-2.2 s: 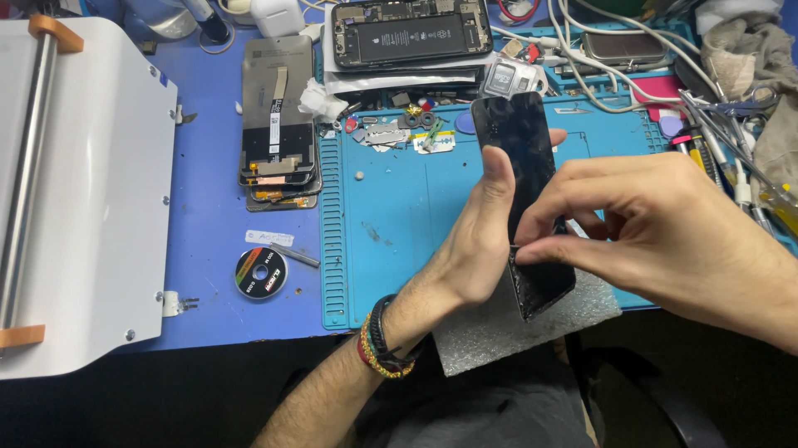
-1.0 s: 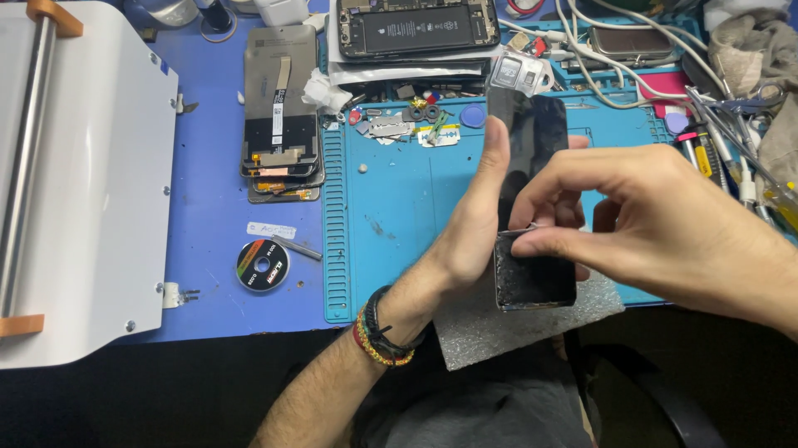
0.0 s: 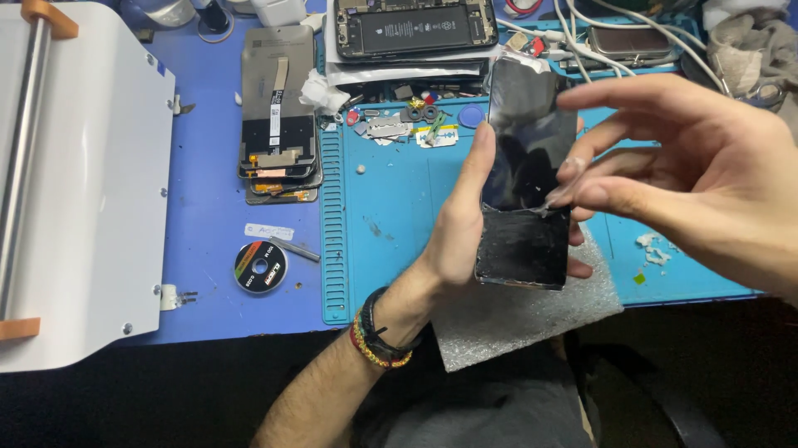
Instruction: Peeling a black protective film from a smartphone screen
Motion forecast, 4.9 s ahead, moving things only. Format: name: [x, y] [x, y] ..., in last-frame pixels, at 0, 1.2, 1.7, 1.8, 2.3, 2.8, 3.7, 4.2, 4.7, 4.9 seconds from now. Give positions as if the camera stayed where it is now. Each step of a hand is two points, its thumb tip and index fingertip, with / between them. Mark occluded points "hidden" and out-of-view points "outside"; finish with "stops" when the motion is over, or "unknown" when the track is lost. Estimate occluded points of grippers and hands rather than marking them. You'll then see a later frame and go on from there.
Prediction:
black smartphone screen panel: [529, 173] [530, 174] [533, 180] [534, 181] [533, 174] [534, 178] [540, 206] [540, 205] [549, 207] [545, 217]
thin translucent film piece: [554, 200] [552, 208] [581, 204] [581, 204] [553, 211] [557, 211] [548, 227] [546, 227] [567, 243] [566, 249]
left hand: [477, 128]/[589, 161] [488, 125]/[570, 125] [495, 129]/[593, 200] [492, 137]/[515, 145] [492, 125]/[582, 179] [490, 129]/[586, 210] [523, 141]/[593, 220] [523, 143]/[592, 218] [531, 145]/[595, 230] [517, 135]/[607, 241]
right hand: [580, 200]/[568, 100] [559, 209]/[565, 207] [575, 223]/[563, 149] [549, 253]/[538, 186] [561, 211]/[576, 205] [579, 195]/[588, 191] [554, 241]/[559, 217] [548, 240]/[548, 215] [576, 246]/[571, 242] [582, 250]/[583, 248]

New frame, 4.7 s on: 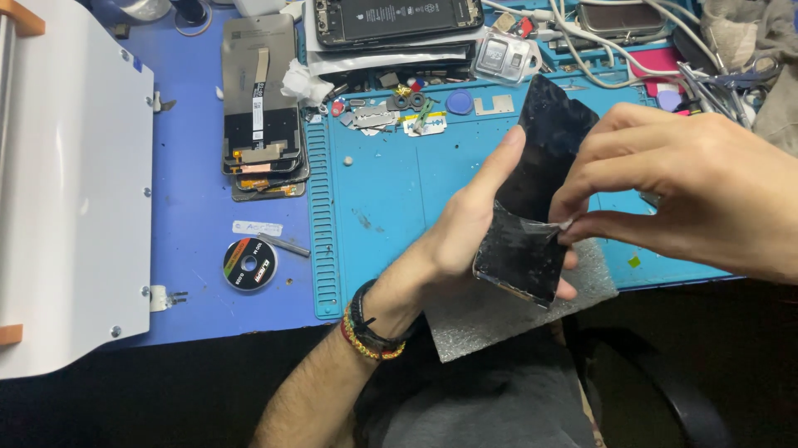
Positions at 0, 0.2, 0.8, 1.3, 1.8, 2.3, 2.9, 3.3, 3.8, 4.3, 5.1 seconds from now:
black smartphone screen panel: [536, 190] [530, 201] [592, 160] [449, 156] [435, 160] [442, 165] [438, 169] [448, 179] [450, 191] [439, 180] [453, 204]
thin translucent film piece: [554, 227] [552, 233] [597, 131] [453, 152] [460, 162] [466, 166] [448, 166] [470, 177] [469, 184] [463, 182] [470, 195]
left hand: [515, 127]/[583, 212] [499, 118]/[594, 223] [405, 136]/[534, 69] [372, 160]/[472, 76] [360, 187]/[459, 85] [375, 183]/[455, 86] [340, 164]/[449, 79] [420, 244]/[458, 99] [415, 265]/[455, 105] [379, 220]/[442, 103] [446, 293]/[445, 122]
right hand: [563, 230]/[558, 225] [568, 233]/[569, 231] [587, 159]/[599, 143] [447, 171]/[461, 168] [460, 181]/[467, 172] [441, 204]/[472, 181] [470, 204]/[456, 182] [460, 200]/[474, 211] [476, 192]/[484, 203] [479, 204]/[502, 212] [469, 168]/[544, 199]

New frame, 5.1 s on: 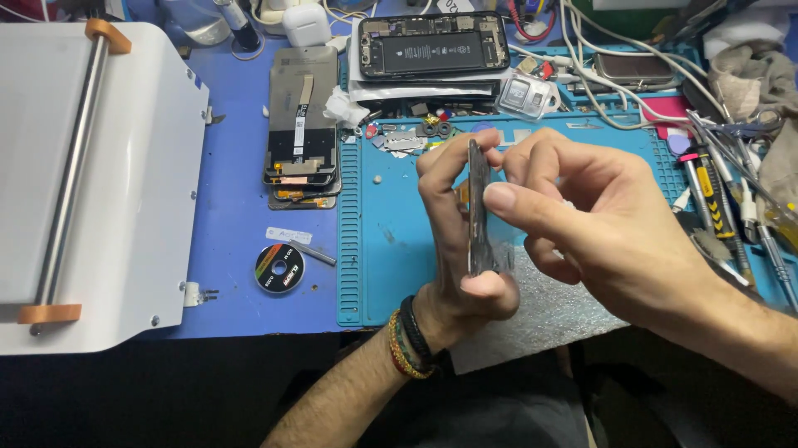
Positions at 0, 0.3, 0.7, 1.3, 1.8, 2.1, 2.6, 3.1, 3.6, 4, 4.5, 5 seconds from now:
black smartphone screen panel: [484, 219] [483, 219] [476, 213] [454, 210] [477, 232] [500, 257] [535, 185] [539, 171] [517, 200] [500, 192] stops
thin translucent film piece: [495, 214] [498, 216] [492, 209] [474, 203] [496, 225] [511, 251] [545, 223] [519, 222] [502, 256] [504, 244] [497, 250] [508, 244]
left hand: [476, 294]/[478, 149] [475, 294]/[470, 147] [457, 272]/[476, 146] [435, 270]/[452, 138] [482, 327]/[460, 159] [510, 351]/[486, 181] [430, 299]/[417, 94] [464, 133]/[511, 219] [463, 130]/[583, 172] [448, 133]/[557, 155] [445, 139]/[550, 150] [442, 131]/[555, 156]
right hand: [497, 190]/[562, 221] [497, 200]/[547, 219] [499, 210]/[544, 224] [489, 219]/[538, 236] [526, 221]/[504, 187] [512, 233]/[508, 214] [536, 207]/[551, 200] [532, 237]/[542, 229] [510, 272]/[518, 267] [503, 261]/[519, 245] [502, 260]/[513, 256] [509, 245]/[523, 240]

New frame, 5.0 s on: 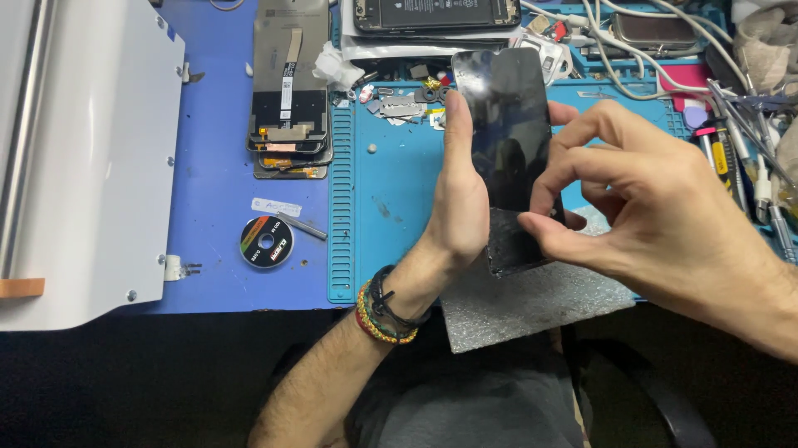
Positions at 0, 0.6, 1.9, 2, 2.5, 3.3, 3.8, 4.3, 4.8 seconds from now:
black smartphone screen panel: [509, 162] [513, 163] [505, 154] [509, 155] [526, 171] [533, 179] [532, 181] [526, 171] [525, 169]
thin translucent film piece: [519, 218] [530, 228] [544, 211] [545, 209] [536, 238] [550, 247] [605, 192] hidden hidden
left hand: [449, 90]/[574, 121] [455, 98]/[534, 83] [441, 89]/[567, 98] [443, 86]/[567, 98] [485, 90]/[594, 122] [497, 102]/[575, 105] [492, 100]/[604, 149] [473, 91]/[604, 126] [479, 91]/[599, 126]
right hand: [519, 219]/[536, 213] [541, 222]/[555, 178] [534, 245]/[515, 183] [536, 254]/[523, 210] [546, 242]/[551, 228] [569, 248]/[562, 238] [607, 185]/[616, 189] [711, 208]/[705, 179] [789, 180]/[772, 169]

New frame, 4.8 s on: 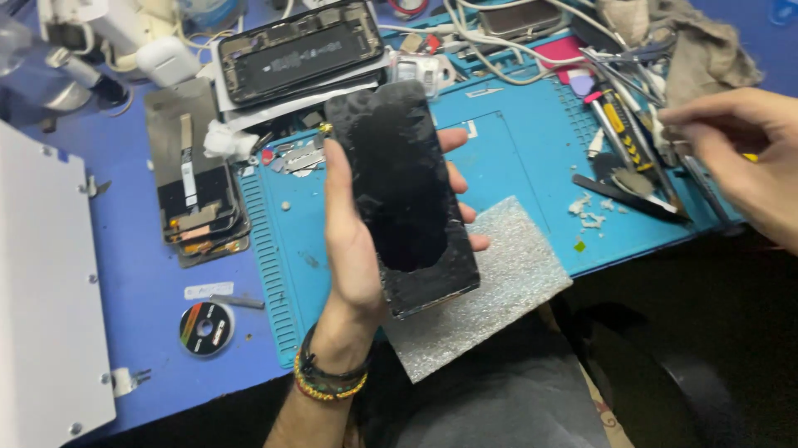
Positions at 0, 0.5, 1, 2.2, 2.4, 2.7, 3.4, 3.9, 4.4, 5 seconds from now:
black smartphone screen panel: [403, 198] [404, 198] [403, 197] [381, 192] [353, 188] [367, 185] [375, 194] [380, 199] [381, 198] [358, 198]
left hand: [326, 143]/[462, 136] [332, 144]/[463, 138] [330, 144]/[462, 136] [301, 149]/[431, 127] [264, 158]/[394, 114] [269, 165]/[400, 122] [277, 154]/[414, 132] [280, 152]/[421, 135] [283, 148]/[420, 138] [262, 157]/[400, 132]
right hand: [681, 122]/[663, 116] [672, 159]/[641, 155] [626, 200]/[614, 194] [574, 173]/[577, 175] [478, 195]/[457, 208] [414, 186]/[429, 229] [429, 210]/[428, 247] [440, 215]/[453, 249] [457, 220]/[475, 236] [439, 194]/[453, 246]

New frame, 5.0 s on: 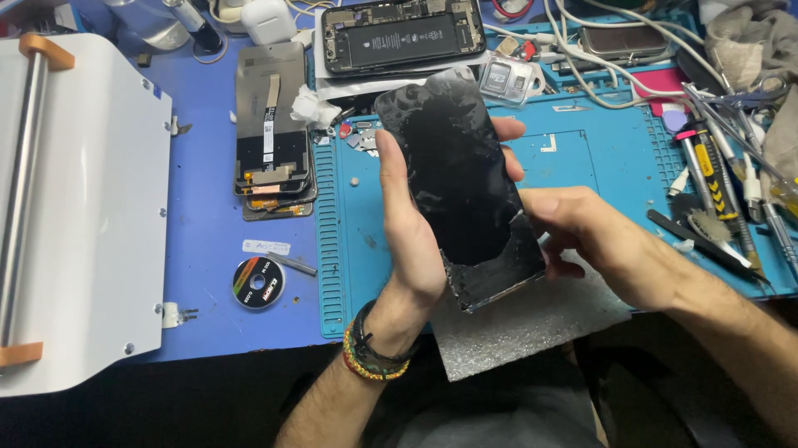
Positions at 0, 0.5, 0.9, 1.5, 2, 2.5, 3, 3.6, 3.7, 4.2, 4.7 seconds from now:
black smartphone screen panel: [461, 189] [458, 188] [456, 192] [461, 191] [470, 194] [474, 202] [459, 196] [469, 194] [470, 194] [474, 200] [462, 197]
left hand: [379, 131]/[518, 132] [369, 141]/[509, 132] [364, 149]/[504, 133] [374, 139]/[516, 132] [388, 134]/[525, 136] [390, 135]/[526, 143] [374, 133]/[513, 134] [394, 145]/[525, 149] [398, 144]/[528, 150] [397, 136]/[534, 151] [387, 134]/[521, 145]
right hand: [530, 202]/[530, 256] [530, 219]/[543, 259] [516, 217]/[532, 256] [524, 210]/[529, 245] [547, 225]/[506, 242] [528, 230]/[540, 265] [556, 200]/[547, 236] [536, 224]/[558, 228] [543, 218]/[563, 235] [547, 227]/[561, 230] [610, 200]/[599, 202]

